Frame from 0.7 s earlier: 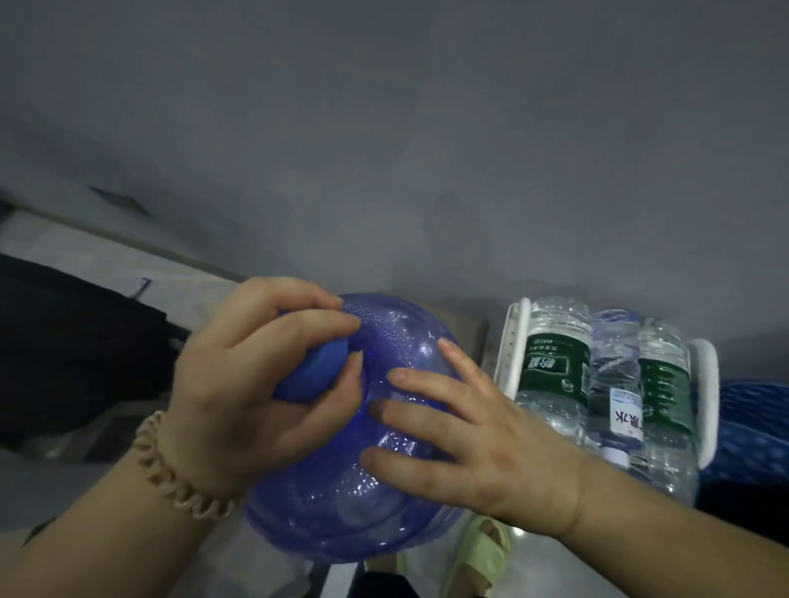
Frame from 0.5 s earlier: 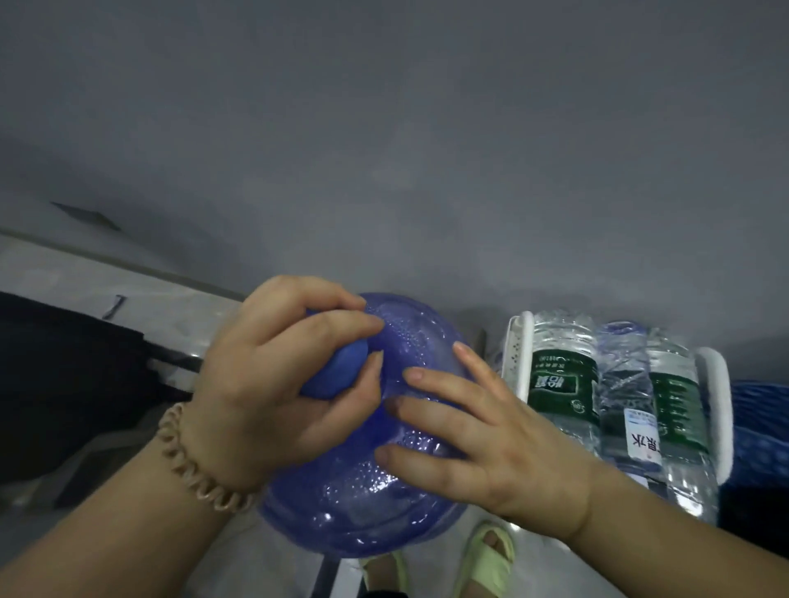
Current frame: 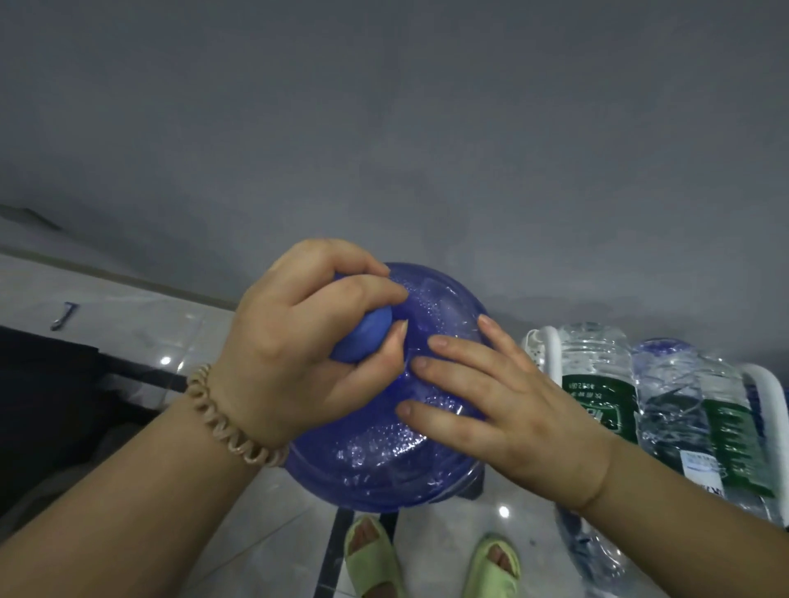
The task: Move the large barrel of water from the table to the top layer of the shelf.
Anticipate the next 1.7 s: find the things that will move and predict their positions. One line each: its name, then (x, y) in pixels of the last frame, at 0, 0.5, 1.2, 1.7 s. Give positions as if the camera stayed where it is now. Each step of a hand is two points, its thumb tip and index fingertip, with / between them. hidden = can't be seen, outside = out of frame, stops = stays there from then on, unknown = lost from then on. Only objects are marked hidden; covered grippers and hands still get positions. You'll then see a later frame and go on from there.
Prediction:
large blue water barrel: (385, 387) (398, 354) (439, 367) (454, 383)
left hand: (397, 311)/(389, 285) (413, 293)/(408, 276) (467, 327)/(463, 305) (493, 342)/(490, 327)
right hand: (436, 393)/(405, 384) (436, 368)/(415, 354) (480, 381)/(462, 367) (498, 421)/(478, 382)

